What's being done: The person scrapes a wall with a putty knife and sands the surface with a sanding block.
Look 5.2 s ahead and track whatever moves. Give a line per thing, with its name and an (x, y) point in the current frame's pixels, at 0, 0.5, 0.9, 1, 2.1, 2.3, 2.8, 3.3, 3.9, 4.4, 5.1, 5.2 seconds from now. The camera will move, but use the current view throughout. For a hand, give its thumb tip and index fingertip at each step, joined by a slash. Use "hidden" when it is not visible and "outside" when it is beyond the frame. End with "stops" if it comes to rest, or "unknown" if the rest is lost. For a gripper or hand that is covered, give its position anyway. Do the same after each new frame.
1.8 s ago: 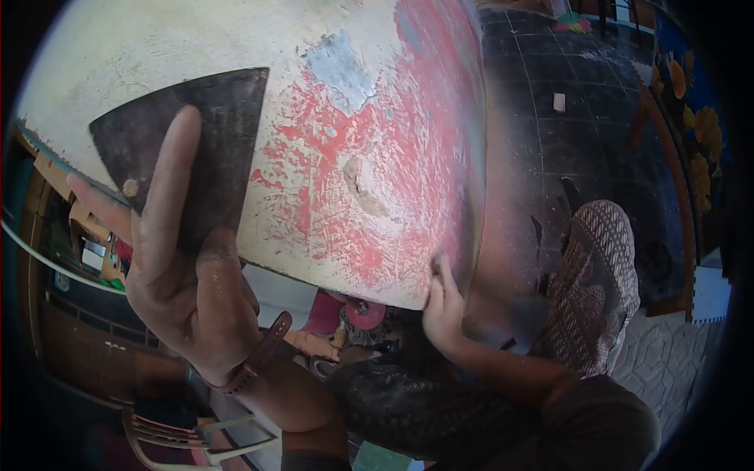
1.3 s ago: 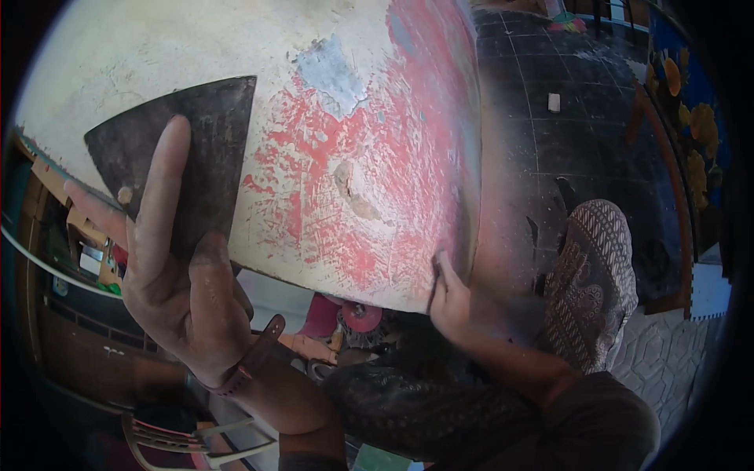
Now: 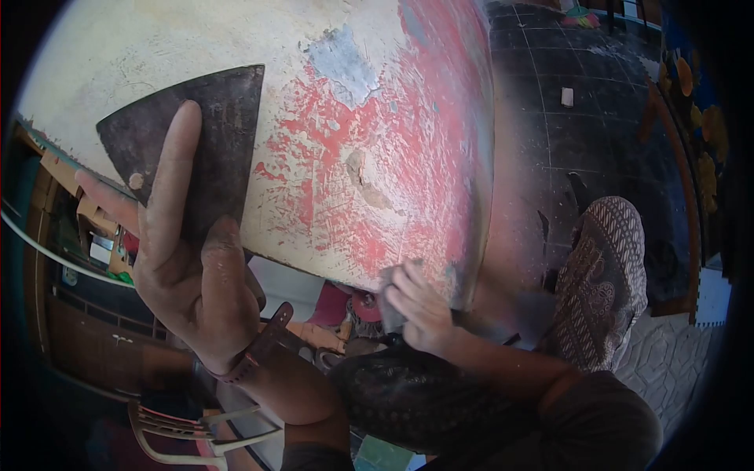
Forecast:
metal putty knife: (200, 151) (198, 154) (203, 149) (203, 153) (133, 196) (121, 196) (114, 197) (127, 201) (138, 204) (149, 219) (346, 301) (354, 290)
dark grey sanding pad: (396, 297) (382, 288) (384, 282) (381, 284) (272, 114) (263, 219) (264, 142) (307, 85) (323, 51) (322, 52) (376, 65) (348, 79)
left hand: (220, 240)/(174, 126) (226, 241)/(180, 128) (229, 235)/(181, 125) (229, 234)/(179, 126) (163, 249)/(95, 176) (155, 252)/(81, 183) (154, 258)/(77, 183) (165, 260)/(95, 183) (165, 246)/(102, 181) (158, 253)/(99, 193) (378, 316)/(339, 287) (399, 310)/(340, 275)
right hand: (408, 300)/(389, 287) (396, 299)/(374, 276) (400, 308)/(389, 272) (396, 309)/(380, 276) (320, 156)/(266, 96) (298, 243)/(237, 197) (318, 153)/(256, 110) (339, 131)/(299, 74) (351, 84)/(324, 41) (349, 86)/(321, 45) (391, 104)/(367, 63) (380, 114)/(355, 66)

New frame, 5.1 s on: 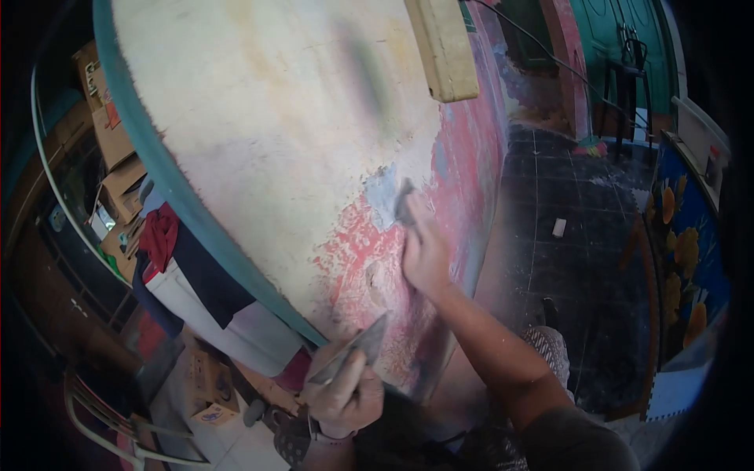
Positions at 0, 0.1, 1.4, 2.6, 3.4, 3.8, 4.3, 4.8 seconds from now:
metal putty knife: (351, 353) (360, 347) (407, 305) (393, 322) (296, 347) (279, 350) (307, 330) (319, 333)
dark grey sanding pad: (404, 204) (383, 211) (389, 192) (394, 189) (332, 152) (327, 128) (308, 152) (299, 155)
left hand: (366, 368)/(352, 344) (381, 366)/(359, 336) (419, 333)/(414, 296) (401, 344)/(395, 312) (315, 368)/(289, 342) (296, 368)/(269, 339) (320, 348)/(297, 320) (335, 361)/(312, 323)
right hand: (405, 234)/(398, 201) (396, 241)/(391, 204) (408, 212)/(396, 177) (407, 221)/(396, 187) (332, 185)/(333, 144) (328, 166)/(334, 125) (316, 192)/(312, 145) (307, 213)/(302, 162)

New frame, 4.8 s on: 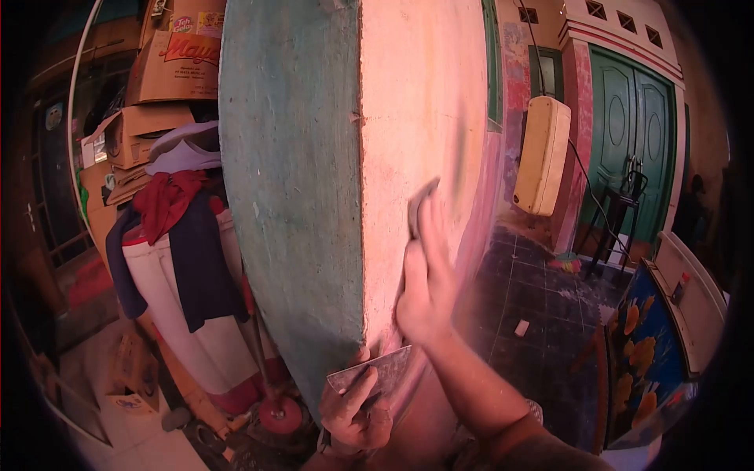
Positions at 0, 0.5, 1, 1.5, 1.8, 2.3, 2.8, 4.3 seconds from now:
metal putty knife: (375, 377) (373, 380) (374, 378) (375, 379) (387, 379) (413, 382) (410, 382) (402, 387)
dark grey sanding pad: (419, 208) (402, 274) (405, 274) (450, 231) (413, 273) (429, 267) (450, 247) (427, 262)
left hand: (388, 406)/(367, 366) (378, 415)/(362, 366) (374, 406)/(365, 365) (381, 410)/(367, 366) (388, 407)/(384, 369) (413, 399)/(416, 376) (421, 395)/(417, 375) (407, 406)/(419, 386)
right hand: (408, 263)/(416, 215) (396, 315)/(400, 272) (408, 301)/(414, 261) (434, 264)/(440, 233) (414, 307)/(418, 264) (436, 287)/(440, 257) (447, 271)/(451, 247) (433, 291)/(439, 259)

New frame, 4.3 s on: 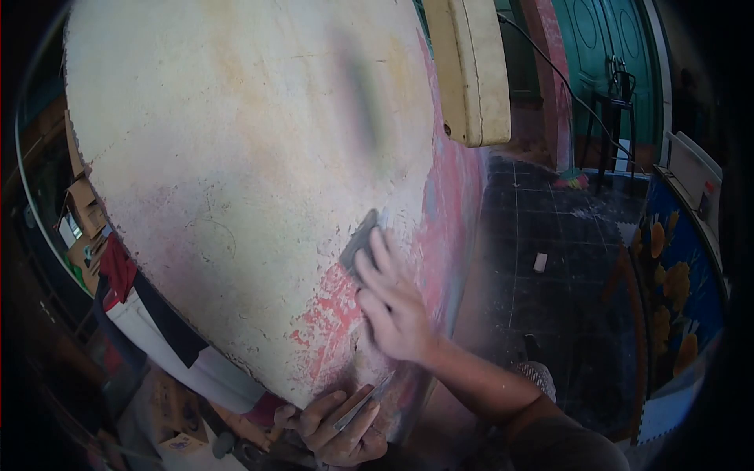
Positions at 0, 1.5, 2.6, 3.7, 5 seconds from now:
dark grey sanding pad: (360, 247) (417, 226) (393, 234) (331, 315) (379, 259)
left hand: (370, 427)/(379, 404) (369, 425)/(378, 403) (366, 426)/(378, 403) (363, 431)/(367, 408) (360, 434)/(357, 407)
right hand: (378, 282)/(377, 238) (404, 255)/(411, 224) (389, 279)/(391, 247) (350, 342)/(340, 314) (371, 300)/(379, 258)

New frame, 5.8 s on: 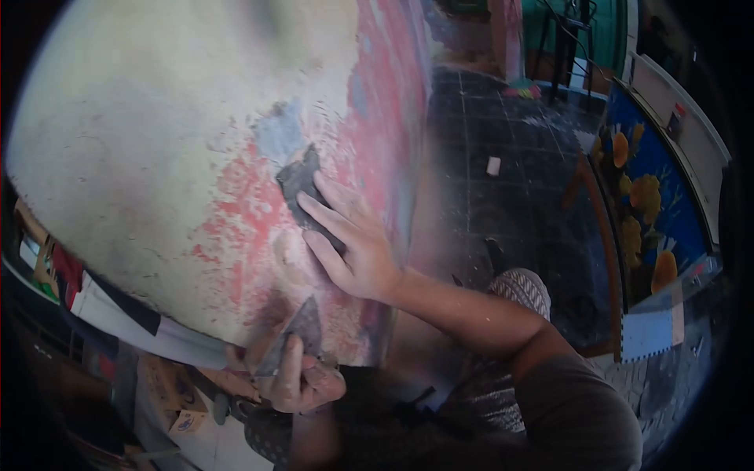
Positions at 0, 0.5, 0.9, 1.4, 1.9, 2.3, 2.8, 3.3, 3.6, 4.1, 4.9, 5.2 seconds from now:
dark grey sanding pad: (306, 194) (338, 139) (348, 138) (313, 141) (303, 147) (292, 150) (345, 130) (353, 139) (338, 132) (349, 106) (352, 111) (332, 111)
left hand: (309, 361)/(293, 336) (311, 361)/(297, 331) (312, 360)/(298, 334) (312, 364)/(300, 333) (314, 359)/(302, 332) (316, 364)/(304, 331) (314, 363)/(305, 333) (317, 363)/(306, 334) (315, 362)/(306, 331) (318, 365)/(311, 334) (316, 363)/(305, 335) (318, 358)/(312, 332)
right hand: (316, 234)/(307, 194) (332, 171)/(340, 135) (342, 170)/(345, 137) (312, 183)/(310, 137) (318, 172)/(310, 132) (307, 189)/(303, 140) (339, 164)/(339, 126) (326, 175)/(334, 131) (339, 166)/(343, 127) (320, 148)/(323, 105) (338, 136)/(351, 106) (326, 146)/(340, 106)

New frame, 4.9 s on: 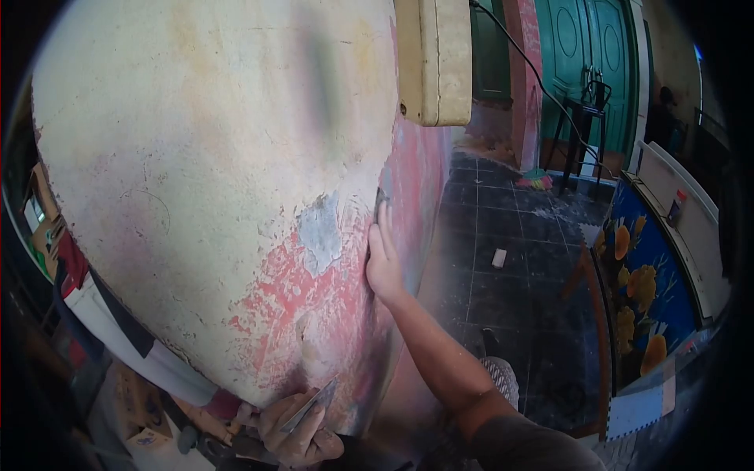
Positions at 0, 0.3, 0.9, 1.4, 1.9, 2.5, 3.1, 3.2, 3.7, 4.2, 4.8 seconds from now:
dark grey sanding pad: (381, 205) (364, 204) (357, 222) (328, 235) (373, 231) (326, 240) (379, 184) (371, 179) (350, 188) (372, 192) (330, 202)
left hand: (316, 427)/(313, 402) (319, 423)/(320, 401) (312, 415)/(317, 400) (320, 428)/(321, 402) (320, 427)/(325, 403) (318, 428)/(324, 404) (321, 428)/(327, 405) (316, 427)/(324, 402) (305, 428)/(320, 405) (313, 430)/(329, 408) (312, 432)/(321, 403)
right hand: (365, 227)/(380, 199) (353, 236)/(371, 200) (343, 259)/(361, 217) (325, 283)/(329, 231) (357, 263)/(371, 229) (321, 291)/(329, 238) (373, 195)/(376, 177) (363, 183)/(366, 161) (345, 229)/(357, 181) (364, 214)/(374, 184) (327, 252)/(346, 190)

